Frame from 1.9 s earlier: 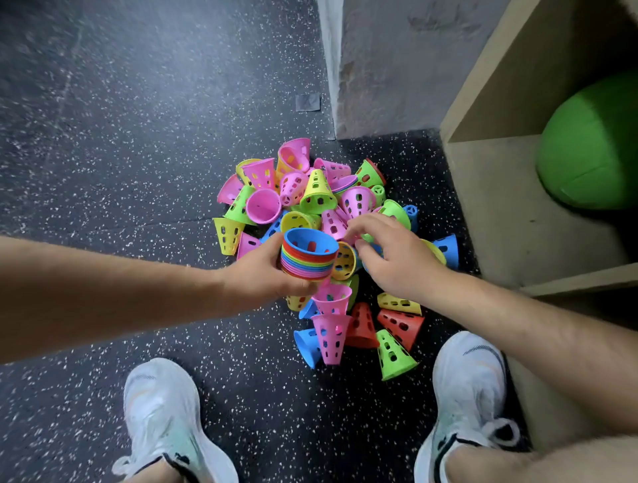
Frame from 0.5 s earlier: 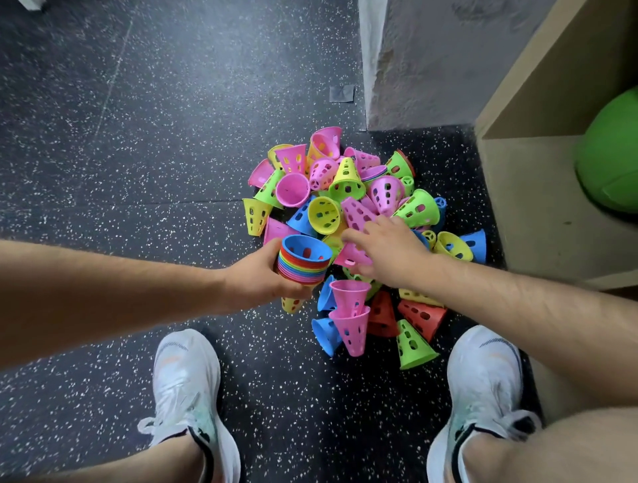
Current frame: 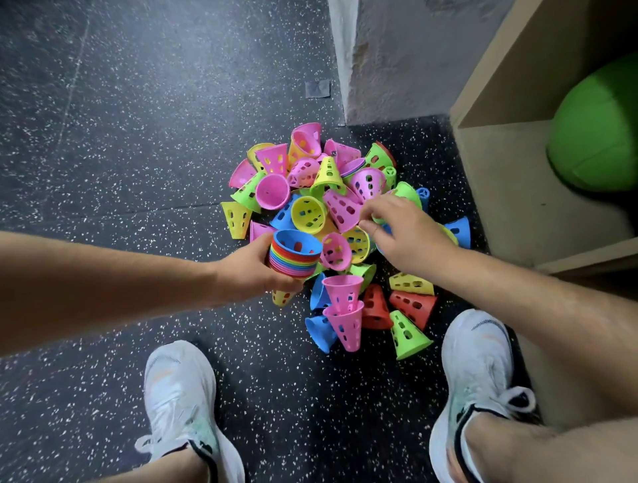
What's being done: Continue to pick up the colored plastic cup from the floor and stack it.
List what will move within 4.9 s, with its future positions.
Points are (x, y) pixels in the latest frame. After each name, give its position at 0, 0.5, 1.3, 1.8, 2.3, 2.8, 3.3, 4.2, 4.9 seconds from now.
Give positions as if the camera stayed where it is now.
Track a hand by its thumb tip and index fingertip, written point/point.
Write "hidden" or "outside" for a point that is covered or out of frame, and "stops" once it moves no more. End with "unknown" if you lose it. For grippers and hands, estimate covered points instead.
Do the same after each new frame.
stack of multicolored cups: (293, 259) (281, 275) (296, 264) (294, 307) (289, 298) (295, 320) (320, 344) (310, 310) (281, 340)
pink perforated cup: (335, 252) (324, 247) (295, 240) (298, 291) (291, 282) hidden hidden hidden hidden
pink perforated cup: (343, 291) (343, 291) (343, 291) (340, 290) (309, 236) (299, 300) (322, 323) hidden hidden
pink perforated cup: (346, 326) (346, 326) (346, 326) (346, 326) (346, 326) (346, 326) (368, 345) (321, 289) (289, 322)
blue perforated cup: (321, 333) (321, 333) (321, 333) (321, 333) (321, 333) (321, 333) (321, 333) (321, 333) (350, 349)
left hand: (298, 291)/(294, 251) (289, 309)/(281, 262) (314, 301)/(310, 250) (304, 341)/(305, 292) (299, 329)/(302, 286) (300, 358)/(302, 301) (320, 386)/(329, 328) (312, 348)/(318, 295) (280, 383)/(289, 321)
right hand: (363, 224)/(363, 224) (318, 266)/(329, 265) (318, 244)/(310, 240) (344, 294)/(344, 285) (329, 241)/(323, 236) (340, 320)/(337, 314) (406, 366)/(391, 364) (322, 314)/(316, 269) (383, 348)/(360, 354)

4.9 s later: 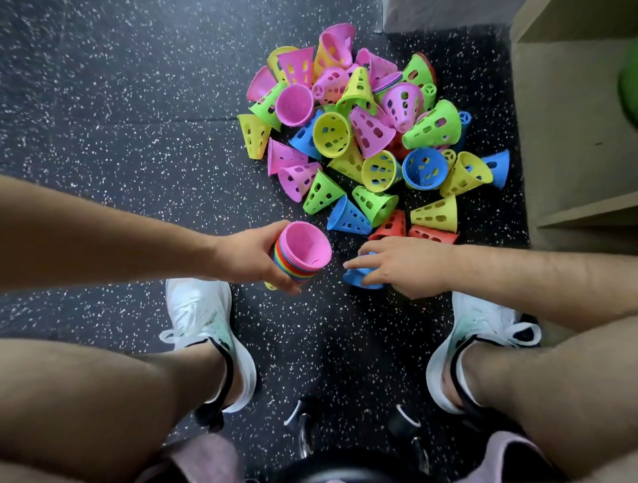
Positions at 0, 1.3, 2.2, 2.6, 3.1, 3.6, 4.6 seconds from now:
stack of multicolored cups: (297, 257) (352, 202) (375, 187) (383, 167) (388, 155) (400, 164) (427, 171)
blue perforated cup: (363, 276) (368, 180) (390, 158) hidden hidden hidden hidden
blue cup nested in yellow cup: (425, 168) (434, 156) (435, 120) (400, 135) (403, 127) (414, 138) hidden
green perforated cup: (435, 126) (435, 126) (435, 126) (435, 126) (435, 127) (434, 119) (438, 152)
yellow perforated cup: (467, 173) (467, 173) (467, 173) (467, 173) (467, 173) (467, 173) (498, 118)
left hand: (294, 295)/(306, 241) (351, 239)/(358, 193) (369, 221)/(383, 177) (388, 199)/(390, 167) (388, 189)/(395, 155) (400, 196)/(407, 164) (426, 205)/(427, 176)
right hand: (396, 277)/(373, 281) (414, 190)/(411, 183) (457, 133)/(457, 125) (426, 154)/(418, 139) (455, 124)/(456, 120) (469, 112)/(460, 106) (523, 120)/(518, 121)

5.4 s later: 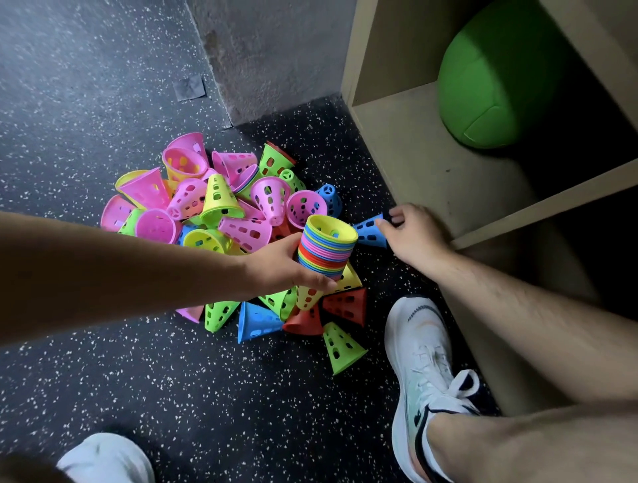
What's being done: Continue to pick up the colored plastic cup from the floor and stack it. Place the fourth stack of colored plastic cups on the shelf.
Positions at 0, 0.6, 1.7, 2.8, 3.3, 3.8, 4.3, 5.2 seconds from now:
stack of multicolored cups: (325, 253) (312, 254) (293, 253) (306, 196) hidden hidden hidden hidden
yellow perforated cup: (331, 230) (316, 231) hidden hidden hidden hidden hidden hidden
blue perforated cup: (371, 231) (327, 175) (294, 228) hidden hidden hidden hidden hidden
yellow perforated cup: hidden hidden (331, 235) (312, 160) hidden hidden hidden hidden
left hand: (332, 290)/(331, 258) (321, 290)/(318, 259) (302, 287)/(304, 257) (315, 240)/(319, 208) unknown
right hand: (380, 218)/(390, 215) (353, 167)/(348, 172) (321, 250)/(322, 222) (335, 219)/(316, 158) unknown

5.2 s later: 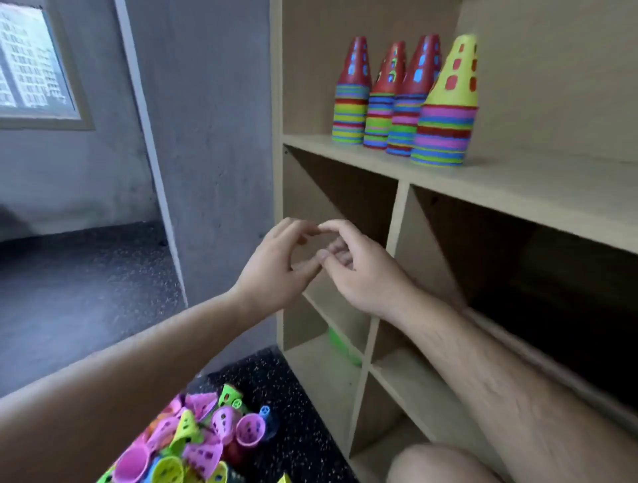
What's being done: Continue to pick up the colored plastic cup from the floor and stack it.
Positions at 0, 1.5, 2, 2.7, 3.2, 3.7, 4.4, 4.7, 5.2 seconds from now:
yellow perforated cup: (264, 477) (264, 477) (264, 477) (268, 482) (238, 470) outside outside outside hidden
left hand: (322, 255)/(323, 236) outside outside outside outside outside outside outside outside
right hand: (322, 252)/(316, 230) outside (272, 467)/(263, 465) (271, 478)/(273, 467) (255, 472)/(249, 467) outside outside outside outside

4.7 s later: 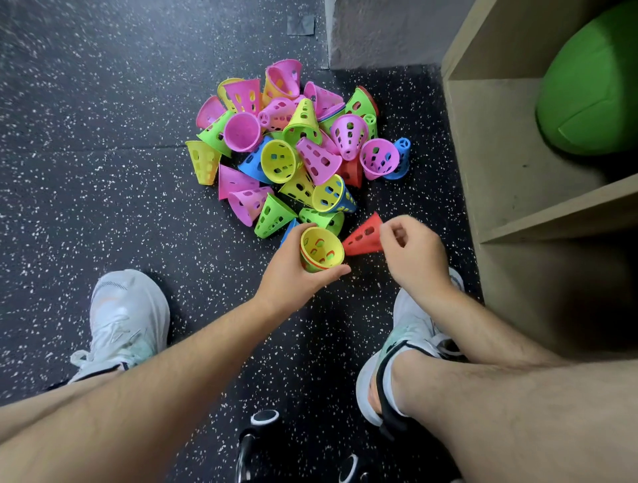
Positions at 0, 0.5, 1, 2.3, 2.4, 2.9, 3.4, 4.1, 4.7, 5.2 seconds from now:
green perforated cup: (315, 267) (316, 256) (309, 236) (299, 237) (289, 246) (264, 278) (260, 276) (290, 255) (272, 264) (273, 258)
red perforated cup: (365, 236) (322, 236) (316, 207) hidden hidden hidden hidden hidden hidden hidden
yellow cup nested in blue cup: (332, 195) (332, 195) (330, 192) (304, 215) (293, 223) (271, 256) (267, 253) (292, 241) hidden hidden
blue perforated cup: (289, 232) (289, 232) (289, 232) (289, 232) (289, 232) (294, 240) (288, 230) (298, 217) (276, 240) (276, 232)
green perforated cup: (322, 219) (322, 219) (322, 219) (322, 219) (322, 219) (322, 219) (322, 219) (322, 219) (311, 236) (326, 213)
left hand: (349, 269)/(318, 228) (350, 256)/(322, 221) (346, 232)/(312, 201) (335, 229)/(306, 201) (324, 239)/(293, 210) (297, 273)/(267, 245) (291, 269)/(262, 244) (324, 247)/(294, 226) (303, 258)/(275, 237) (304, 252)/(276, 231)
right hand: (385, 227)/(382, 237) (343, 246)/(338, 239) (344, 201)/(329, 190) (328, 217)/(321, 200) (328, 221)/(322, 210) (315, 264)/(297, 257) (308, 225)/(304, 223) (324, 219)/(317, 212) (326, 252)/(313, 250) (341, 228)/(338, 207)

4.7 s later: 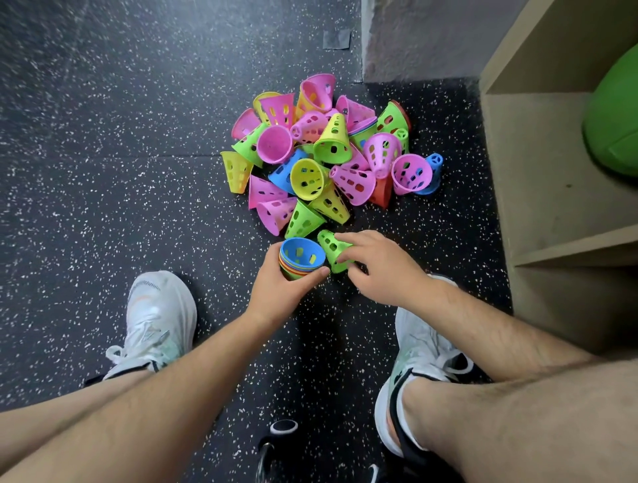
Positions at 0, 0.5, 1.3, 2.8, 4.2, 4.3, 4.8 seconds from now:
green perforated cup: (296, 276) (297, 270) (367, 228) (394, 203) (383, 207) (381, 204) (362, 198)
green perforated cup: (336, 250) (352, 227) (384, 190) hidden hidden hidden hidden
pink perforated cup: (412, 173) (412, 173) (412, 173) (401, 189) (389, 192) (383, 194) hidden
blue perforated cup: (433, 172) (433, 172) (433, 172) (424, 171) (415, 155) (397, 166) (367, 180)
left hand: (327, 272)/(301, 248) (328, 265)/(302, 243) (401, 228)/(374, 199) (428, 206)/(406, 174) (418, 206)/(394, 177) (414, 202)/(391, 173) (395, 196)/(371, 168)
right hand: (350, 267)/(337, 263) (367, 243)/(365, 222) (417, 198)/(411, 184) (443, 166)/(446, 147) (434, 148)/(443, 137) (418, 164)/(422, 154) (395, 141)/(394, 122)

